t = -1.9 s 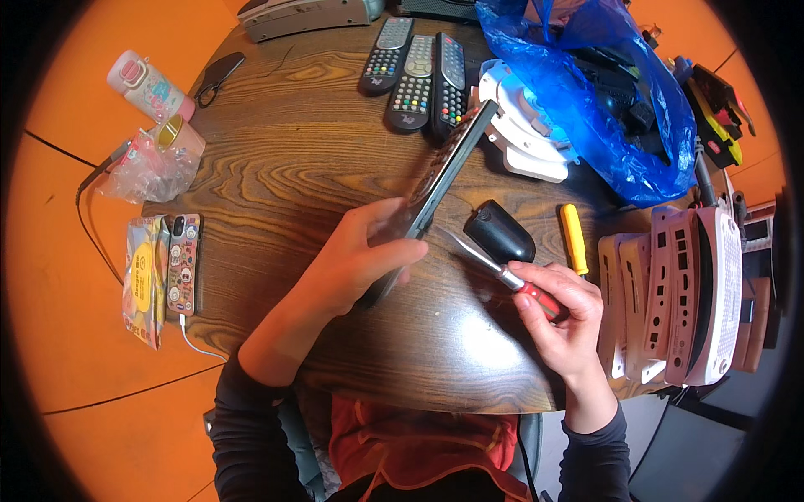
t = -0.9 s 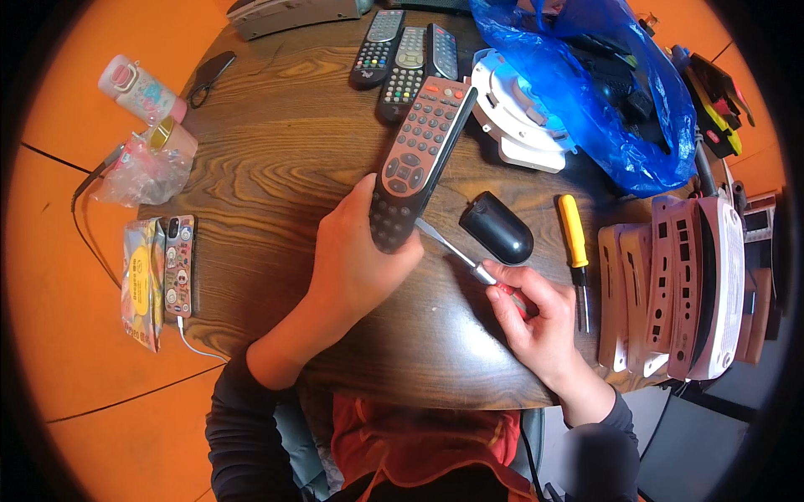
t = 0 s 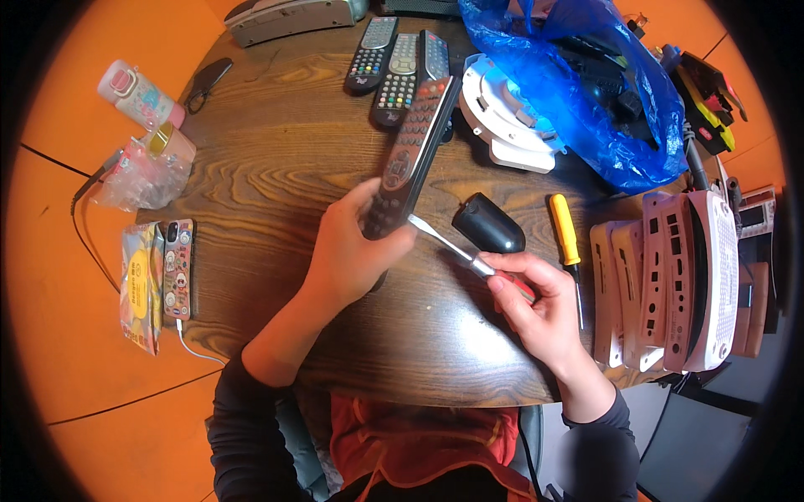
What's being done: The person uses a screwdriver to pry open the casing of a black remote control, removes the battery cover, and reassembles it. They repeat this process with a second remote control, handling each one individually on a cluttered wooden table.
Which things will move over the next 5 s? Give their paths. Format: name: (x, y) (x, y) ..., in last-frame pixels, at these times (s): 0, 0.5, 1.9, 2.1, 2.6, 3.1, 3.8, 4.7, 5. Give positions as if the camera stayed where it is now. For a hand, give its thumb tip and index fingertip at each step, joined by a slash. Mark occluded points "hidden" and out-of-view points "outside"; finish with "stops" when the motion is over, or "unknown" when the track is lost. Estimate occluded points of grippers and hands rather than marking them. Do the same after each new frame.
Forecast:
black remote control: (404, 178) (410, 197) (411, 193) (412, 196) (402, 187) (418, 169) (403, 210) (350, 194) (336, 193)
red-handled flathead screwdriver: (482, 267) (489, 262) (488, 275) (487, 273) (479, 273) (499, 263) (528, 233) (516, 251) (483, 276)
left hand: (406, 229)/(401, 188) (412, 239)/(412, 212) (410, 245)/(397, 199) (408, 241)/(392, 197) (401, 239)/(377, 185) (424, 225)/(416, 174) (424, 221)/(403, 153) (306, 163)/(305, 143) (284, 146)/(291, 154)
right hand: (489, 285)/(482, 264) (495, 282)/(493, 255) (494, 294)/(494, 266) (495, 295)/(493, 271) (485, 291)/(485, 274) (516, 271)/(500, 255) (495, 273)/(516, 231) (522, 268)/(524, 238) (491, 294)/(482, 263)

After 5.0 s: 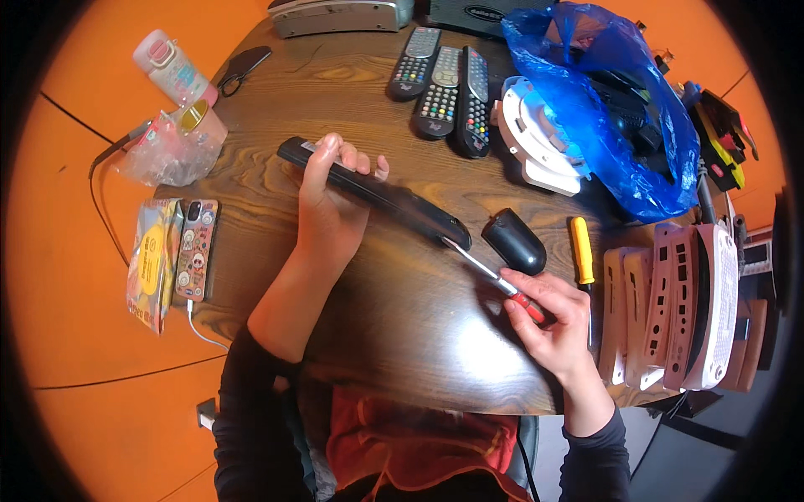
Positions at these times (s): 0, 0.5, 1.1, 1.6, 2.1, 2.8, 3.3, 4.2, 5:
black remote control: (377, 192) (363, 191) (347, 190) (335, 185) (344, 196) (351, 212) (358, 214) (382, 236) (395, 250)
red-handled flathead screwdriver: (506, 286) (492, 286) (479, 283) (540, 243) (538, 252) (492, 294) (482, 298) (487, 306) (495, 285)
left hand: (331, 140)/(335, 148) (324, 135)/(330, 147) (333, 150)/(308, 151) (252, 141)/(276, 144) (254, 130)/(303, 101) (314, 122)/(342, 143) (335, 127)/(351, 146) (348, 135)/(384, 160) (398, 161)/(415, 183)
right hand: (512, 304)/(507, 274) (498, 303)/(495, 277) (476, 303)/(480, 282) (536, 283)/(544, 229) (543, 281)/(544, 242) (494, 320)/(503, 290) (487, 325)/(496, 298) (483, 330)/(500, 302) (493, 309)/(499, 270)

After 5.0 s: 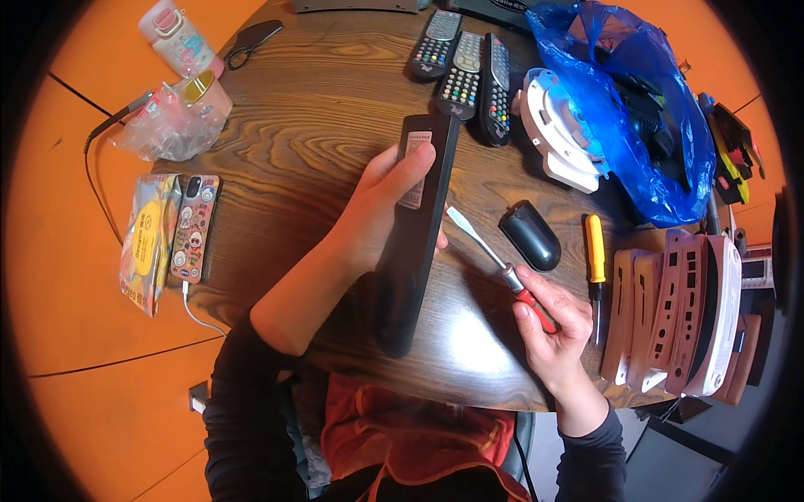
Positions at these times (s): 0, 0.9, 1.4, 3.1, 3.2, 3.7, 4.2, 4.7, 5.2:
black remote control: (413, 236) (418, 231) (419, 236) (432, 258) (427, 249) (434, 229) (470, 198) (482, 198) (405, 157)
red-handled flathead screwdriver: (513, 279) (515, 283) (507, 269) (544, 246) (549, 244) (551, 250) (540, 242) (532, 251) (531, 275)
left hand: (423, 142)/(437, 166) (448, 163)/(444, 165) (453, 164)/(444, 168) (423, 149)/(475, 177) (403, 139)/(460, 140) (362, 140)/(404, 125) (499, 268)/(475, 160) (496, 276)/(462, 142) (453, 192)/(432, 136)
right hand: (508, 303)/(519, 263) (516, 312)/(519, 273) (511, 297)/(517, 263) (542, 273)/(555, 238) (546, 272)/(559, 236) (491, 325)/(514, 291) (483, 323)/(515, 284) (508, 307)/(515, 279) (529, 291)/(530, 257)

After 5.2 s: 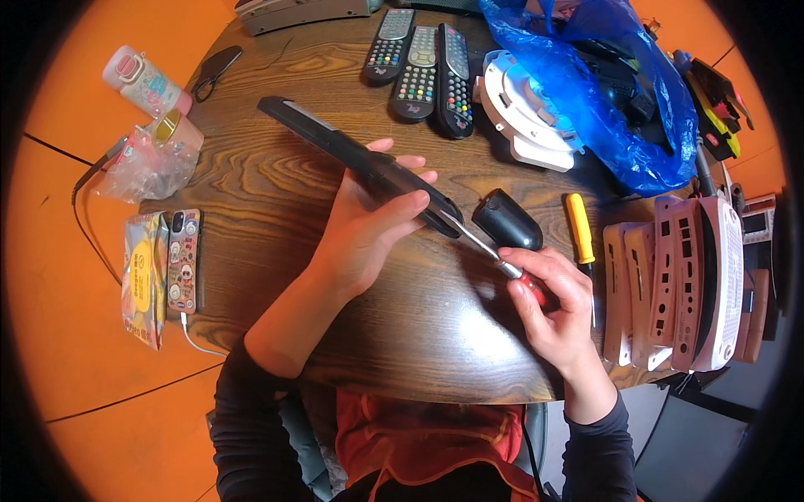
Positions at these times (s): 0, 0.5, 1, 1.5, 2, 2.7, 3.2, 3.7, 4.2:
black remote control: (364, 166) (357, 152) (358, 133) (361, 159) (357, 165) (340, 149) (341, 156) (325, 153) (333, 156)
red-handled flathead screwdriver: (509, 267) (488, 256) (462, 250) (497, 248) (501, 265) (500, 262) (489, 267) (506, 256) (497, 262)
left hand: (415, 194)/(391, 140) (414, 183)/(385, 134) (428, 198)/(379, 143) (385, 162)/(379, 149) (342, 150)/(381, 138) (390, 174)/(370, 127) (413, 191)/(375, 140) (397, 174)/(353, 140) (414, 194)/(366, 147)
right hand: (510, 283)/(504, 250) (507, 283)/(495, 253) (477, 279)/(469, 249) (503, 266)/(495, 234) (510, 283)/(508, 257) (514, 282)/(508, 255) (498, 288)/(495, 255) (522, 278)/(518, 252) (511, 282)/(507, 258)

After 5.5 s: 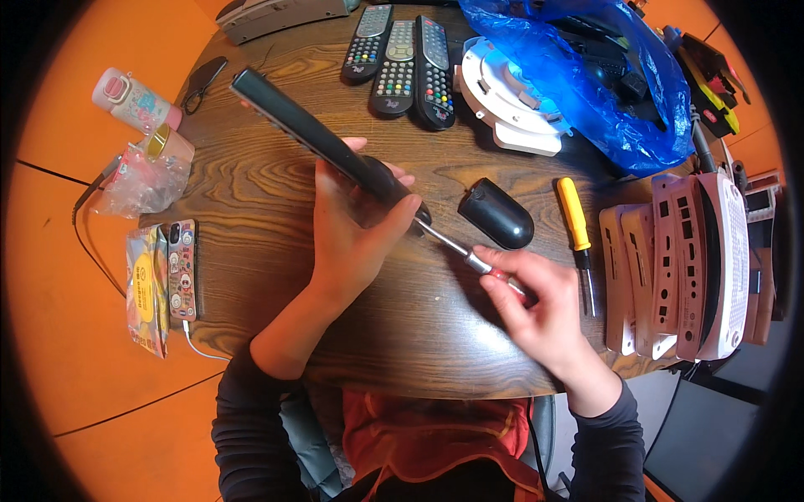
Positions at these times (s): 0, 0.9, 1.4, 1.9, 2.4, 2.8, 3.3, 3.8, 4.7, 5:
black remote control: (337, 151) (320, 182) (314, 191) (344, 193) (334, 197) (354, 211) (353, 227) (376, 229) (380, 210) (333, 199)
red-handled flathead screwdriver: (477, 262) (455, 256) (458, 271) (493, 270) (515, 263) (497, 241) (486, 259) (481, 241) (499, 213) (467, 227)
left hand: (411, 198)/(362, 140) (334, 160)/(317, 155) (349, 174)/(318, 166) (325, 160)/(328, 171) (332, 167)/(328, 175) (334, 173)/(340, 179) (340, 209)/(348, 191) (371, 213)/(372, 181) (422, 240)/(390, 167) (314, 182)/(323, 128)
right hand: (484, 279)/(478, 256) (472, 275)/(463, 253) (462, 288)/(455, 266) (505, 285)/(492, 261) (524, 281)/(519, 254) (463, 300)/(467, 253) (451, 316)/(454, 269) (455, 303)/(462, 254) (483, 270)/(490, 217) (492, 262)/(486, 229)

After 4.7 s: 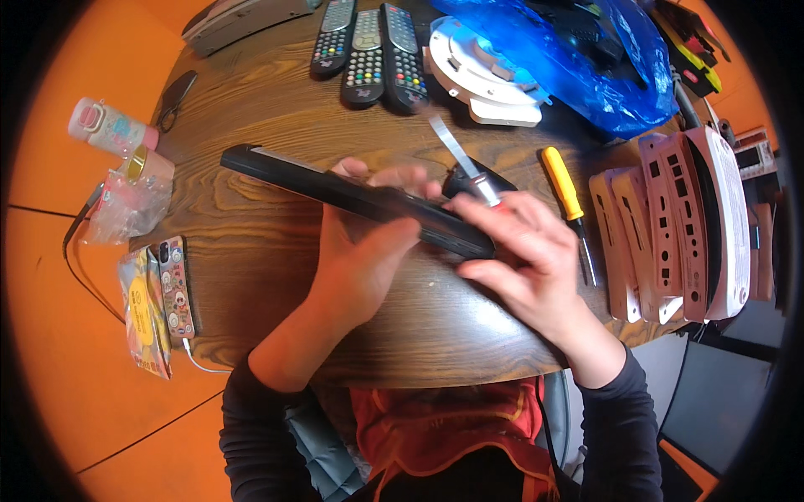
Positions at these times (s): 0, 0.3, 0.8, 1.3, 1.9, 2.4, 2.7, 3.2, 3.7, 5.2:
black remote control: (359, 201) (311, 196) (336, 192) (380, 211) (375, 211) (452, 337) (470, 330) (464, 342) (480, 355) (368, 272)
red-handled flathead screwdriver: (484, 190) (453, 208) (428, 237) (399, 270) stops
black battery cover: (481, 182) (481, 182) (481, 182) (481, 182) (481, 182) (481, 182) (481, 182) (481, 182) (481, 182) (508, 174)
left hand: (405, 226)/(366, 156) (288, 180)/(294, 126) (338, 180)/(351, 115) (440, 244)/(439, 229) (445, 253)/(444, 239) (436, 288)/(468, 271) (488, 350)/(503, 302) (482, 359)/(492, 308) (478, 382)/(495, 320) (348, 175)/(409, 203)
right hand: (473, 250)/(474, 194) (483, 241)/(473, 208) (479, 239)/(462, 201) (460, 270)/(449, 239) (455, 277)/(443, 254) (545, 338)/(540, 236) (476, 316)/(461, 267) (468, 323)/(438, 299) (486, 331)/(450, 321) (508, 216)/(520, 159)

